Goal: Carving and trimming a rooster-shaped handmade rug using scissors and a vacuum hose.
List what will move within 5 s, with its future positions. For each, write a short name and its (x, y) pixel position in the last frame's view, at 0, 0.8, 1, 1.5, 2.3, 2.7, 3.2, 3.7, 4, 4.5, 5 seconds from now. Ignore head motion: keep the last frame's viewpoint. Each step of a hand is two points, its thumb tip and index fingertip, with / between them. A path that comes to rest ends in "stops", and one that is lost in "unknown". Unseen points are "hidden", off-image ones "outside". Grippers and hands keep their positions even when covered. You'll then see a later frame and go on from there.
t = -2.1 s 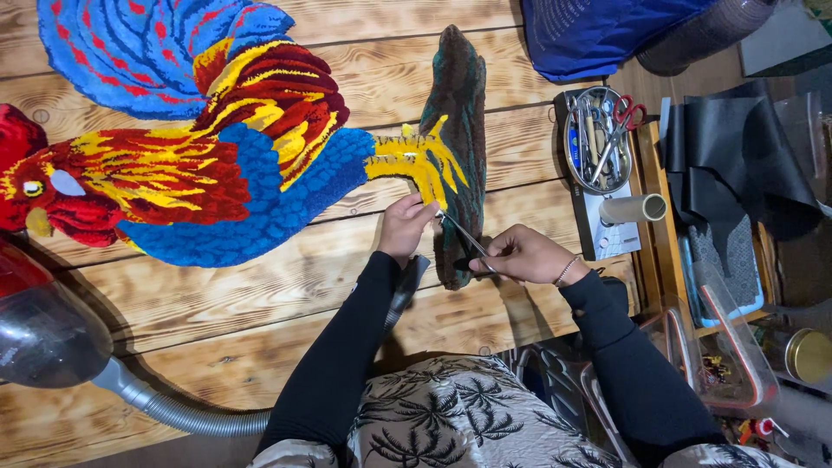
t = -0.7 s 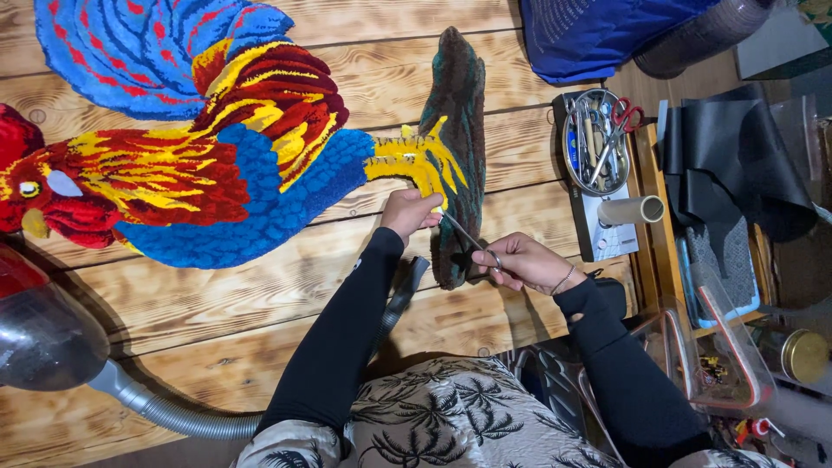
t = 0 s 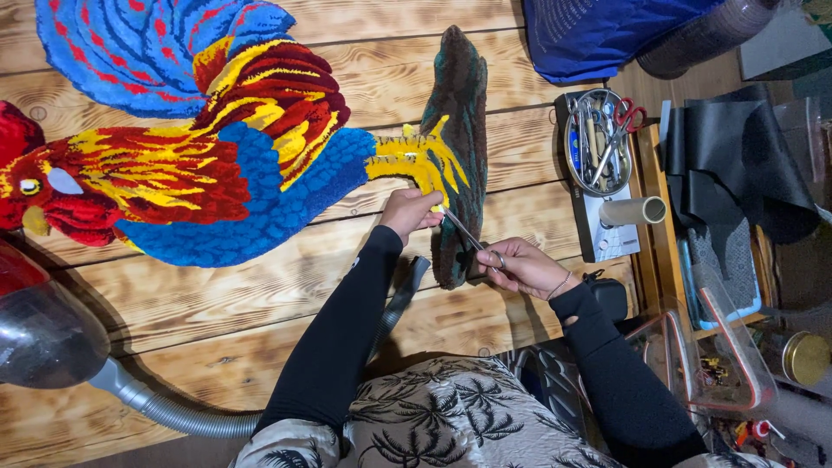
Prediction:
right hand: (483, 255)/(483, 272) (484, 259)/(485, 277) (480, 258)/(481, 277) (478, 257)/(478, 277) (474, 259)/(477, 280) (470, 260)/(481, 283) (459, 267)/(475, 286) (463, 269)/(470, 285) (463, 270)/(468, 283) (465, 269)/(470, 285) (487, 254)/(483, 273)

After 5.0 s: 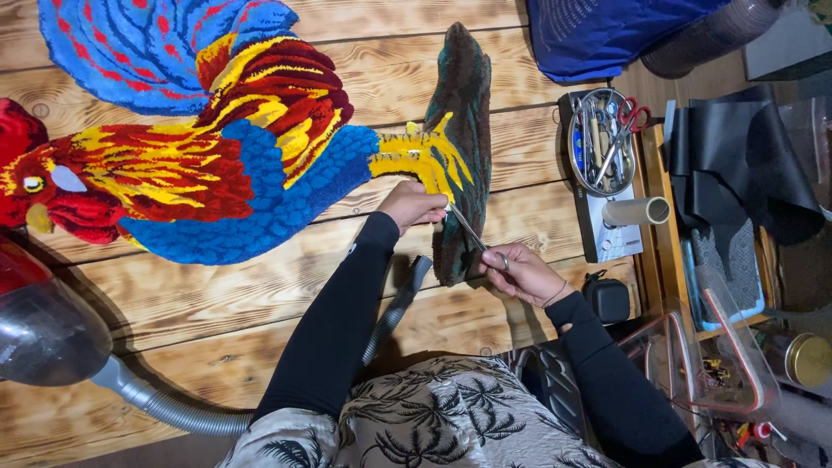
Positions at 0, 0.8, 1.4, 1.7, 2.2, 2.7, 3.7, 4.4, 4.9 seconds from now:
right hand: (488, 254)/(484, 273) (480, 259)/(483, 275) (484, 258)/(485, 275) (484, 256)/(484, 276) (477, 259)/(480, 278) (467, 260)/(475, 281) (470, 261)/(477, 280) (479, 260)/(480, 275) (477, 258)/(478, 273)

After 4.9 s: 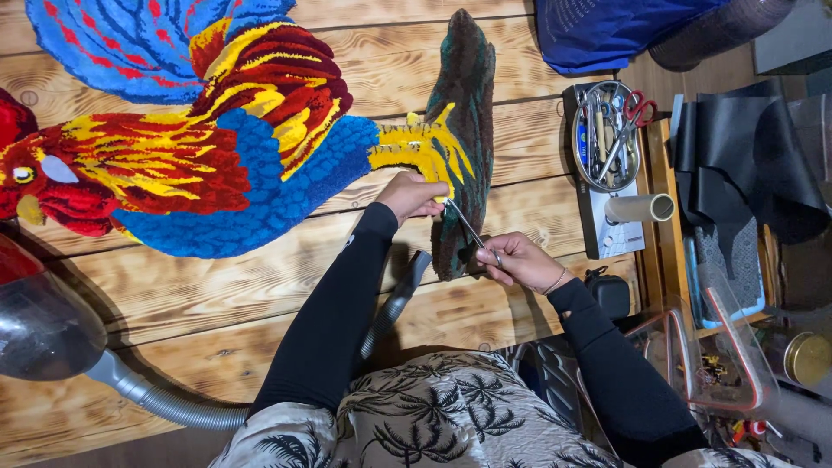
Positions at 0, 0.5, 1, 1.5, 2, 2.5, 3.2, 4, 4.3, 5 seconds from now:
left hand: (446, 187)/(441, 193) (442, 195)/(442, 194) (440, 197)/(442, 194) (439, 196)/(442, 193) (437, 198)/(438, 197) stops
right hand: (480, 254)/(481, 269) (484, 254)/(494, 265) (489, 247)/(496, 262) (485, 249)/(489, 260) (485, 249)/(487, 261) (483, 253)/(491, 265) (480, 256)/(490, 269) (473, 256)/(484, 269) stops

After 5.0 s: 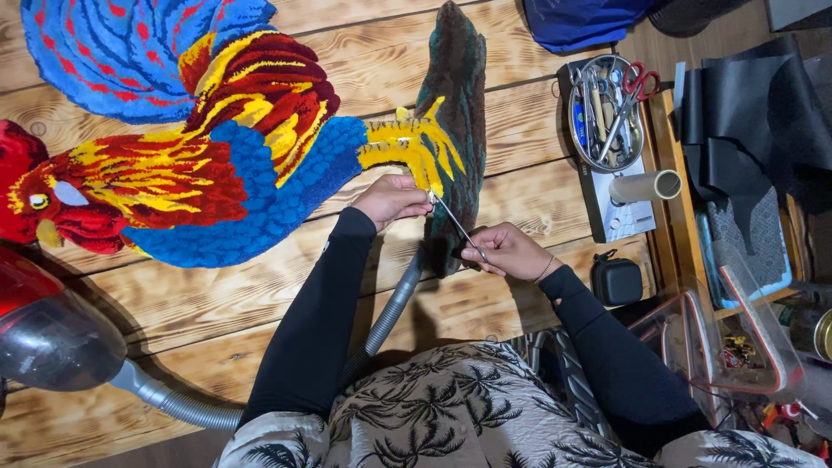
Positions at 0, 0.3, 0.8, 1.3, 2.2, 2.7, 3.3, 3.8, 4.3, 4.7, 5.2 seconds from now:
right hand: (466, 255)/(475, 265) (470, 253)/(472, 269) (463, 262)/(459, 275) (455, 267)/(448, 275) (456, 267)/(462, 278) (456, 270)/(464, 282) (455, 267)/(452, 278) (454, 265)/(456, 276) stops

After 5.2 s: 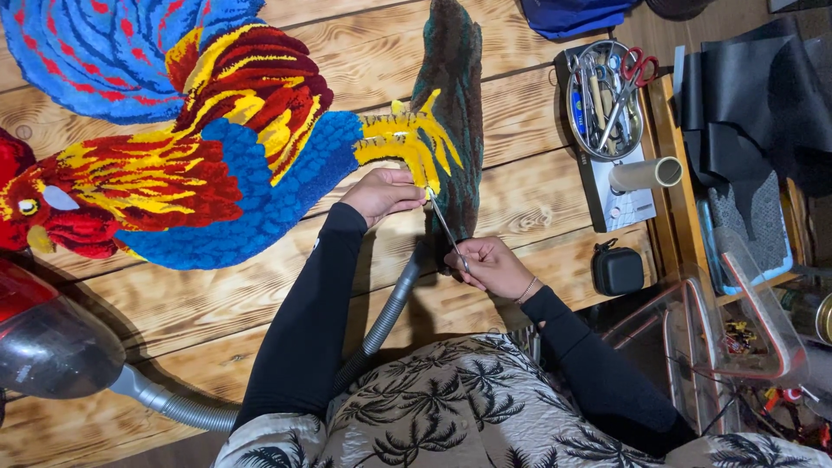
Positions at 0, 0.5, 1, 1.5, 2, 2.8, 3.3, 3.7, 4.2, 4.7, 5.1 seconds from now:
long metal scissors: (449, 234) (448, 234) (447, 233) (446, 234) (444, 236) (439, 236) (437, 236) (432, 238) stops
right hand: (456, 258)/(452, 267) (455, 258)/(450, 268) (458, 258)/(454, 267) (453, 258)/(447, 267) (453, 259)/(445, 269) (446, 261)/(435, 265) (435, 253)/(436, 271) (426, 255)/(422, 266) stops

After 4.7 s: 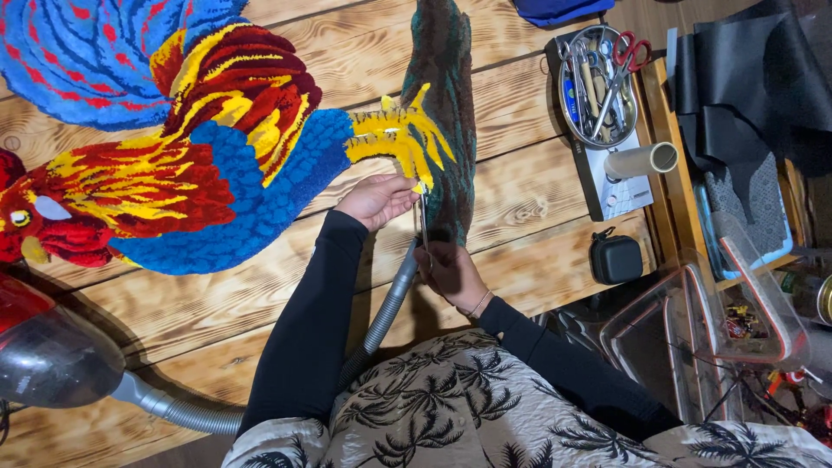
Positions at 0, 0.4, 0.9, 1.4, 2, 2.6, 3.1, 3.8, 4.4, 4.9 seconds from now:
long metal scissors: (425, 235) (425, 236) (424, 235) (455, 225) (469, 212) (470, 209) (464, 206) (443, 230) (451, 224) (459, 211)
left hand: (410, 181)/(416, 181) (410, 181)/(415, 182) (410, 181)/(415, 183) (412, 189)/(420, 180) (424, 201)/(423, 179) (424, 191)/(425, 177) (419, 190)/(413, 174) (417, 199)/(417, 177) (417, 200)/(418, 178) (417, 192)/(420, 177)
right hand: (418, 252)/(414, 266) (420, 253)/(414, 262) (417, 251)/(411, 260) (445, 259)/(457, 269) (456, 243)/(458, 248) (460, 238)/(459, 242) (460, 237)/(455, 238) (458, 260)/(475, 269) (455, 245)/(486, 260) (468, 223)/(477, 245)

